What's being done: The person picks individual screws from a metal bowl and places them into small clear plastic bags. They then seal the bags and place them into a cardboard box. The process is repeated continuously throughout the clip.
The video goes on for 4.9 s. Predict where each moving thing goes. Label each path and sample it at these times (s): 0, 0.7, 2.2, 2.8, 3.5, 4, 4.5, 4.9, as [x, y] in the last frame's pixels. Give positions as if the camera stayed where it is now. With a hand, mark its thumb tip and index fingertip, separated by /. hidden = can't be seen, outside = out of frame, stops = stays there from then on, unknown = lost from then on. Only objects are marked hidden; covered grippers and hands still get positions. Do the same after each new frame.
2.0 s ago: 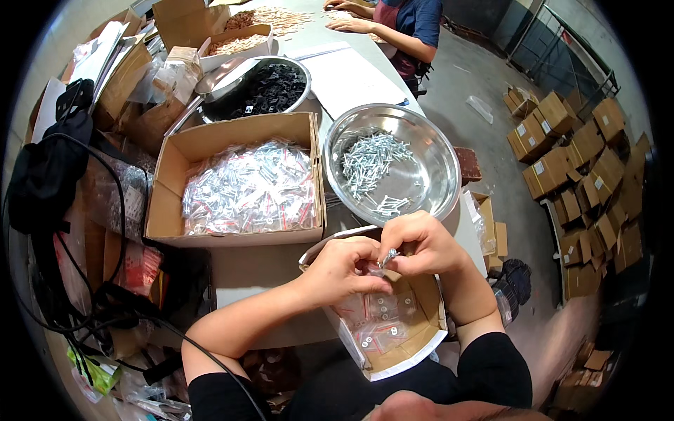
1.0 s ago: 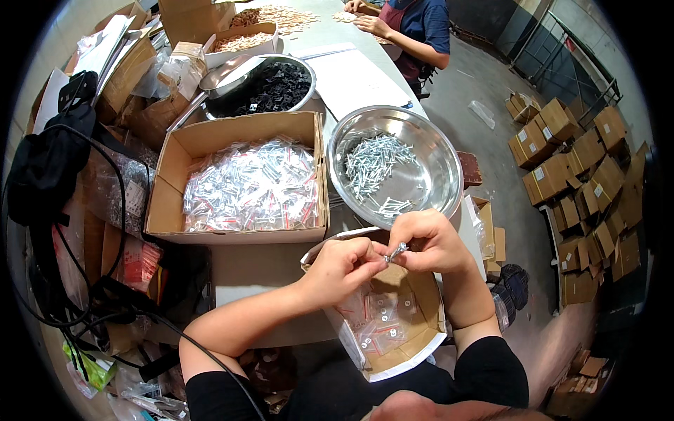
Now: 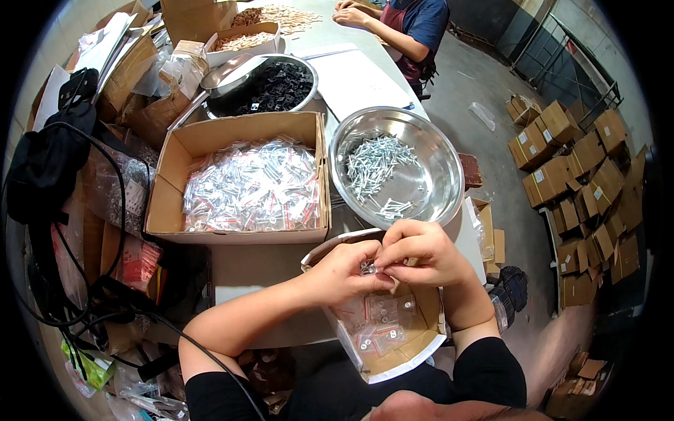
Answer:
small clear zip bag: [370, 269] [383, 252] hidden hidden hidden hidden hidden hidden
small bunch of silver screws: [370, 267] [383, 255] hidden hidden hidden hidden hidden hidden
small clear zip bag: hidden hidden [388, 307] [392, 284] [384, 292] [384, 290] [389, 281] [390, 277]
small bunch of silver screws: hidden hidden [402, 207] [399, 198] [394, 197] [394, 196] [404, 225] [403, 238]
left hand: [385, 287]/[391, 263] [385, 261]/[382, 237] [364, 331]/[383, 316] [377, 294]/[379, 281] [382, 281]/[385, 273] [385, 279]/[384, 274] [389, 273]/[383, 269] [387, 268]/[384, 263]
right hand: [388, 273]/[379, 263] [398, 261]/[399, 255] [416, 214]/[409, 199] [403, 205]/[406, 195] [403, 210]/[406, 193] [405, 201]/[404, 192] [406, 231]/[402, 223] [403, 245]/[399, 236]

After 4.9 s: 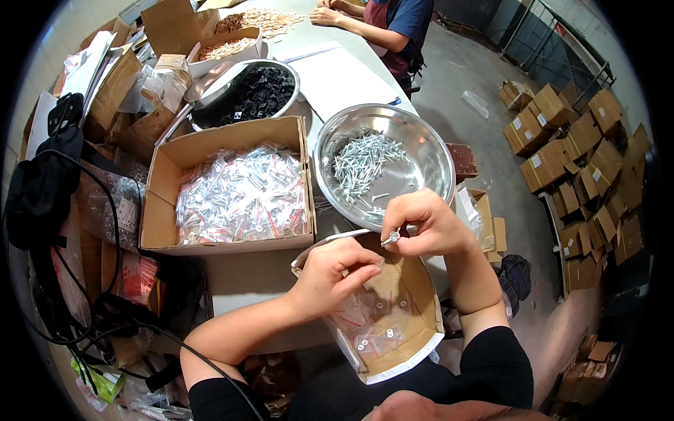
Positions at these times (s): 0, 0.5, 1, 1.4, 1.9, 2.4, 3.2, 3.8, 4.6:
small clear zip bag: [381, 278] [383, 276] [376, 276] [374, 275] [367, 277] [361, 287] [359, 280] [363, 265] hidden
small bunch of silver screws: [392, 239] [391, 246] [390, 251] [386, 256] [371, 271] [349, 284] hidden hidden hidden
left hand: [378, 270]/[375, 265] [378, 271]/[378, 263] [377, 284]/[360, 276] [378, 285]/[368, 276] [383, 290]/[379, 268] [376, 286]/[379, 271] [378, 303]/[376, 275] [361, 252]/[356, 254] [354, 318]/[363, 309]
right hand: [392, 245]/[388, 237] [393, 252]/[388, 245] [393, 257]/[385, 251] [390, 260]/[381, 255] [376, 272]/[369, 267] [371, 297]/[357, 283] [371, 287]/[360, 277] [370, 257]/[375, 249] [385, 200]/[385, 190]

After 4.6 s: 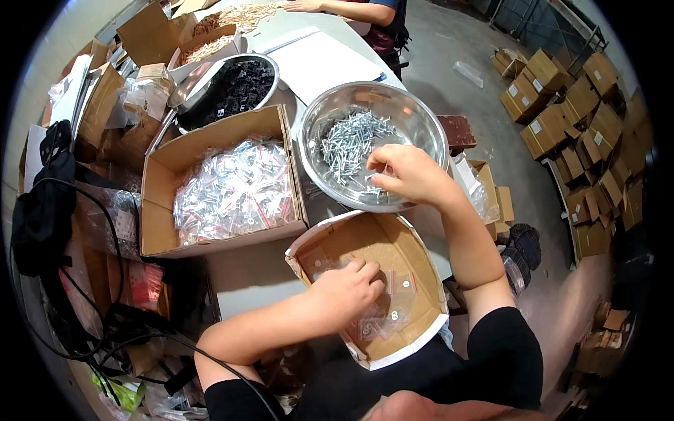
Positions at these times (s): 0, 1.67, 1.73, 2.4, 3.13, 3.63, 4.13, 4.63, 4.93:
small clear zip bag: [377, 284] [369, 278] [370, 277] [374, 262] [360, 264] [354, 263] [357, 236] [359, 251] hidden
small bunch of silver screws: hidden [369, 189] [369, 190] [371, 186] [359, 257] [351, 259] [358, 235] [359, 250] hidden
left hand: [358, 303]/[366, 292] [371, 266]/[364, 264] [374, 263]/[369, 260] [378, 260]/[379, 254] [383, 267]/[375, 251] [383, 279]/[378, 259] [362, 243]/[353, 223] [343, 241]/[341, 241] [308, 216]/[298, 209]
right hand: [377, 178]/[376, 169] [381, 192]/[379, 182] [382, 190]/[380, 181] [381, 188]/[382, 183] [364, 259]/[354, 254] [371, 265]/[359, 256] [370, 238]/[367, 228] [369, 244]/[371, 234] [390, 165]/[393, 162]

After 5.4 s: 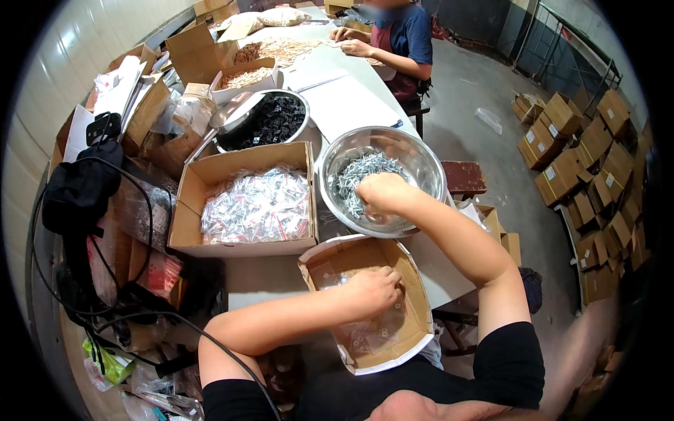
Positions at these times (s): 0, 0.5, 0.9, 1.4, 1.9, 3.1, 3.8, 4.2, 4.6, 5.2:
small clear zip bag: [397, 300] [391, 298] [390, 294] [391, 288] [387, 278] [386, 283] [374, 264] [367, 268] [371, 260] [375, 257]
small bunch of silver screws: hidden [377, 206] [376, 212] [385, 213] [384, 206] [395, 234] [380, 252] [365, 261] [369, 260] [375, 257]
left hand: [383, 300]/[389, 292] [386, 296]/[391, 288] [392, 292]/[390, 286] [395, 281]/[385, 279] [392, 272]/[394, 265] [387, 268]/[381, 265] [387, 272]/[385, 257] [388, 269]/[387, 254] [380, 262]/[388, 255] [373, 252]/[368, 251]
right hand: [377, 208]/[374, 204] [386, 207]/[383, 204] [385, 215]/[383, 210] [390, 225]/[394, 211] [388, 213]/[391, 206] [392, 246]/[390, 241] [383, 259]/[381, 255] [375, 262]/[366, 253] [376, 267]/[377, 257] [381, 253]/[383, 244]

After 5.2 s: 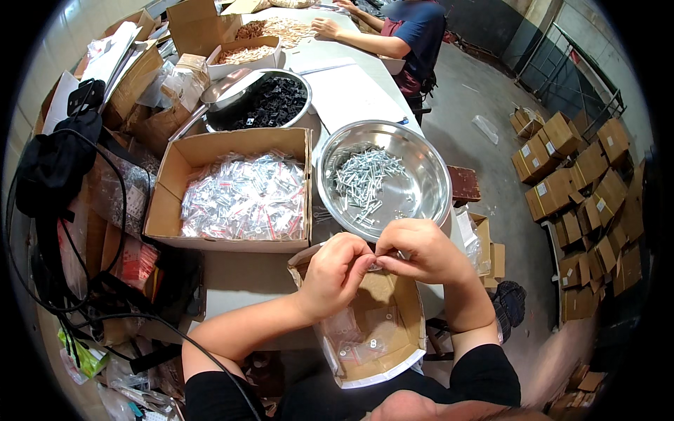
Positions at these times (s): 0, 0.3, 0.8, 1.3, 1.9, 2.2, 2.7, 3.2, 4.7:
small clear zip bag: [374, 265] [354, 248] hidden hidden hidden hidden hidden hidden hidden
small bunch of silver screws: [374, 266] [357, 250] hidden hidden hidden hidden hidden hidden hidden
small clear zip bag: hidden hidden [386, 318] [380, 318] [392, 311] [391, 316] [383, 304] [386, 310] [348, 253]
small bunch of silver screws: hidden hidden hidden hidden [373, 214] [369, 213] [377, 212] [380, 210] [385, 197]
left hand: [372, 260]/[366, 258] [340, 234]/[333, 233] [364, 333]/[382, 322] [365, 324]/[372, 316] [377, 319]/[392, 306] [379, 317]/[390, 306] [389, 294]/[386, 289] [394, 300]/[387, 295] [365, 256]/[356, 250]
right hand: [381, 262]/[384, 253] [390, 250]/[398, 244] [393, 205]/[395, 197] [384, 214]/[380, 206] [380, 214]/[380, 208] [377, 222]/[378, 207] [386, 218]/[385, 207] [388, 211]/[389, 207] [383, 207]/[381, 202]

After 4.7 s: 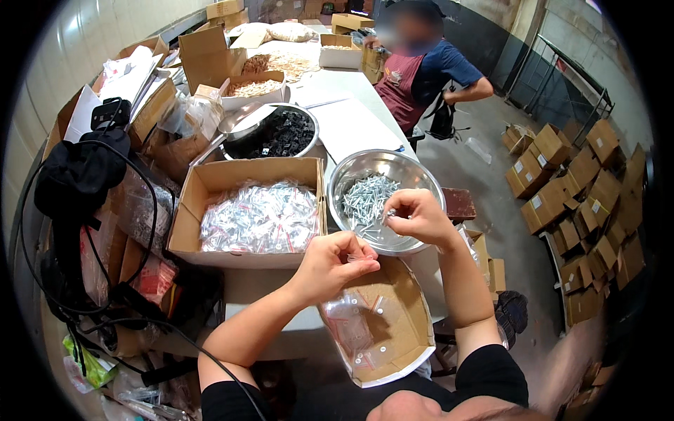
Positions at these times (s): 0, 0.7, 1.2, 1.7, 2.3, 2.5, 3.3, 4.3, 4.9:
small clear zip bag: [360, 262] [365, 277] [371, 280] [368, 271] [366, 275] [365, 276] [366, 281] [371, 273] hidden
small bunch of silver screws: [390, 215] [366, 270] [369, 276] [367, 275] [365, 273] [364, 274] [365, 279] [371, 275] hidden
left hand: [375, 263]/[367, 259] [384, 284]/[384, 263] [387, 295]/[378, 275] [379, 270]/[386, 253] [391, 291]/[390, 273] [388, 292]/[387, 274] [385, 310]/[385, 285] [368, 255]/[364, 260] [366, 336]/[376, 324]
right hand: [388, 223]/[386, 219] [373, 274]/[365, 262] [379, 286]/[373, 271] [370, 279]/[368, 269] [376, 278]/[372, 264] [377, 274]/[373, 261] [385, 289]/[377, 273] [373, 262]/[377, 262] [398, 211]/[400, 208]

